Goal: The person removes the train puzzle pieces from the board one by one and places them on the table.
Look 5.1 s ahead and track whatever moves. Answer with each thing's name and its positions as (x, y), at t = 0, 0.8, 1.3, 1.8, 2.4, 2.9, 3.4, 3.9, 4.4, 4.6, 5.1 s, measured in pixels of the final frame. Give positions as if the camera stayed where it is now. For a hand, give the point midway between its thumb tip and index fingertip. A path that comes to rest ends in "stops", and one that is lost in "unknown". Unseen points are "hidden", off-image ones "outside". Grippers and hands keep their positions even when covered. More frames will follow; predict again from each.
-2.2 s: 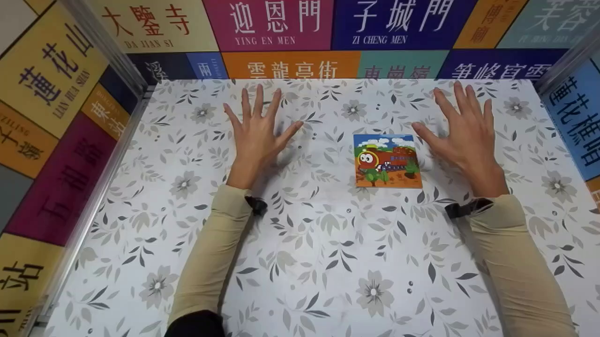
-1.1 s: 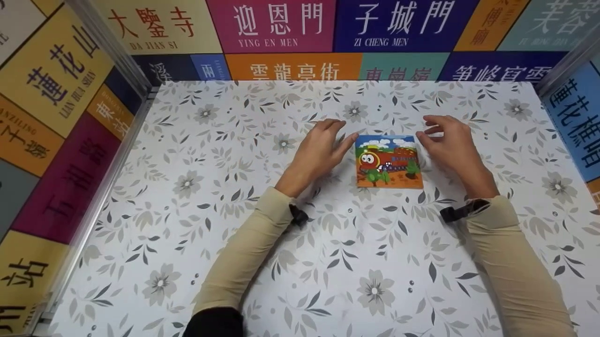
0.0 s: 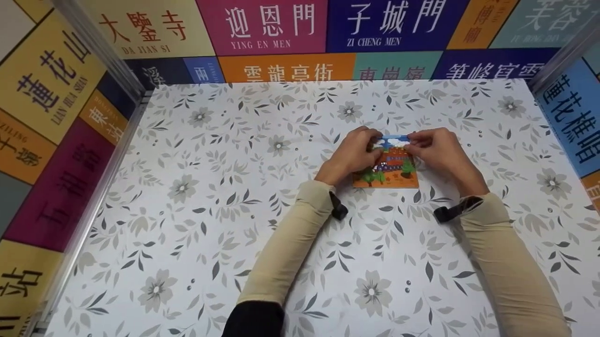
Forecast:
puzzle piece with cloud and red train roof: (399, 144) (399, 144) (399, 144) (398, 144) (398, 143) (396, 143) (383, 142) (357, 142) (335, 142) (331, 142) (330, 144)
left hand: (388, 139) (396, 142) (402, 141) (400, 142) (400, 142) (400, 141) (397, 133) (369, 133) (342, 134) (335, 135) (334, 138)

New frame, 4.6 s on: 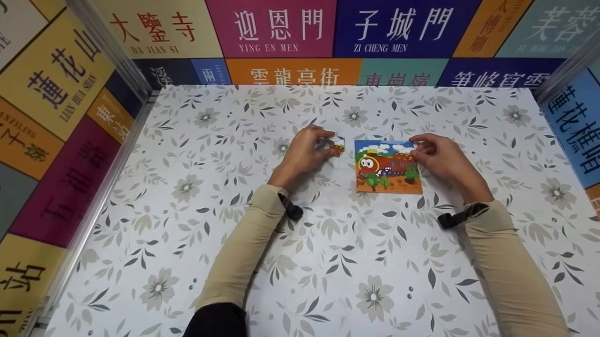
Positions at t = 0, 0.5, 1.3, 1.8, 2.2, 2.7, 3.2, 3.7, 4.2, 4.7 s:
left hand: (339, 139) (338, 142) (344, 136) (373, 142) (381, 147) (382, 146) (387, 150) (386, 150) (387, 146) (388, 144)

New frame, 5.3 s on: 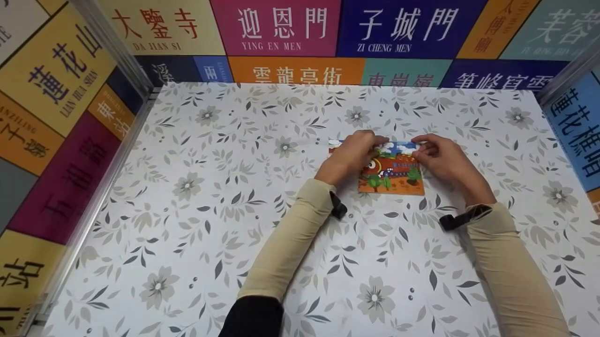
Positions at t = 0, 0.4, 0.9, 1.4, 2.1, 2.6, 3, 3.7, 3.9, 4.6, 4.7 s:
puzzle piece with blue sky between clouds: (389, 148) (388, 146) (378, 144) (361, 140) (328, 140) (316, 143) stops
left hand: (389, 145) (388, 139) (382, 138) (363, 135) (330, 132) (316, 134) (317, 140) (319, 139) (319, 134) (360, 137) (365, 140)

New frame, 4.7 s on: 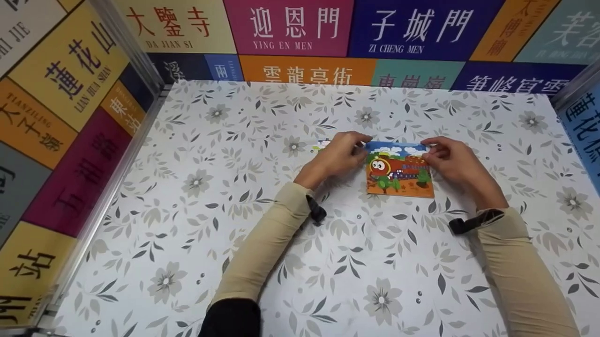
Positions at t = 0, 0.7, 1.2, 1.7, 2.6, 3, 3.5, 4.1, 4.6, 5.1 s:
puzzle piece with cloud and train chimney: (377, 152) (377, 152) (377, 152) (381, 152) (380, 150) (376, 144) (360, 132) (335, 132) (314, 139) (307, 147)
left hand: (375, 141) (387, 153) (387, 150) (387, 148) (385, 145) (378, 137) (361, 127) (337, 128) (317, 133) (309, 143)

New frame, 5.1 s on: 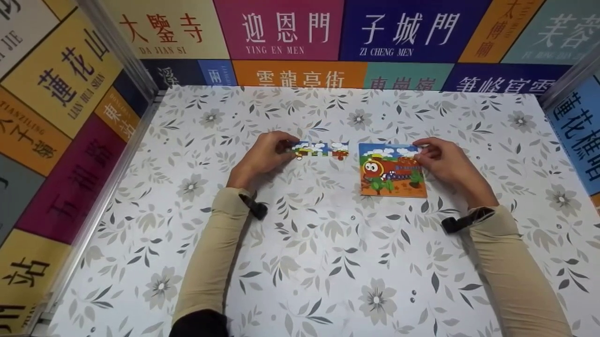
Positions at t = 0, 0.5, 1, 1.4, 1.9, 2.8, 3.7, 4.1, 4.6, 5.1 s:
left hand: (303, 145) (304, 147) (301, 148) (301, 147) (303, 134) (385, 163) (411, 167) stops

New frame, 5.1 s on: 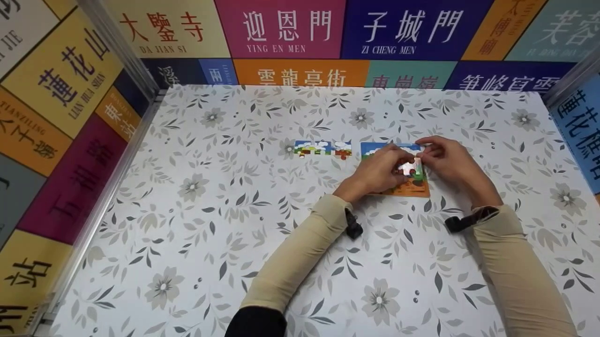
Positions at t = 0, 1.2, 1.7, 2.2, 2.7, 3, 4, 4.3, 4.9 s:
puzzle piece with red carriage and cactus: (412, 168) (412, 169) (407, 167) (403, 162) (379, 156) (369, 154) (344, 164) stops
left hand: (417, 165) (416, 162) (411, 158) (408, 152) (385, 149) (373, 148) (347, 157) (344, 160) (343, 160)

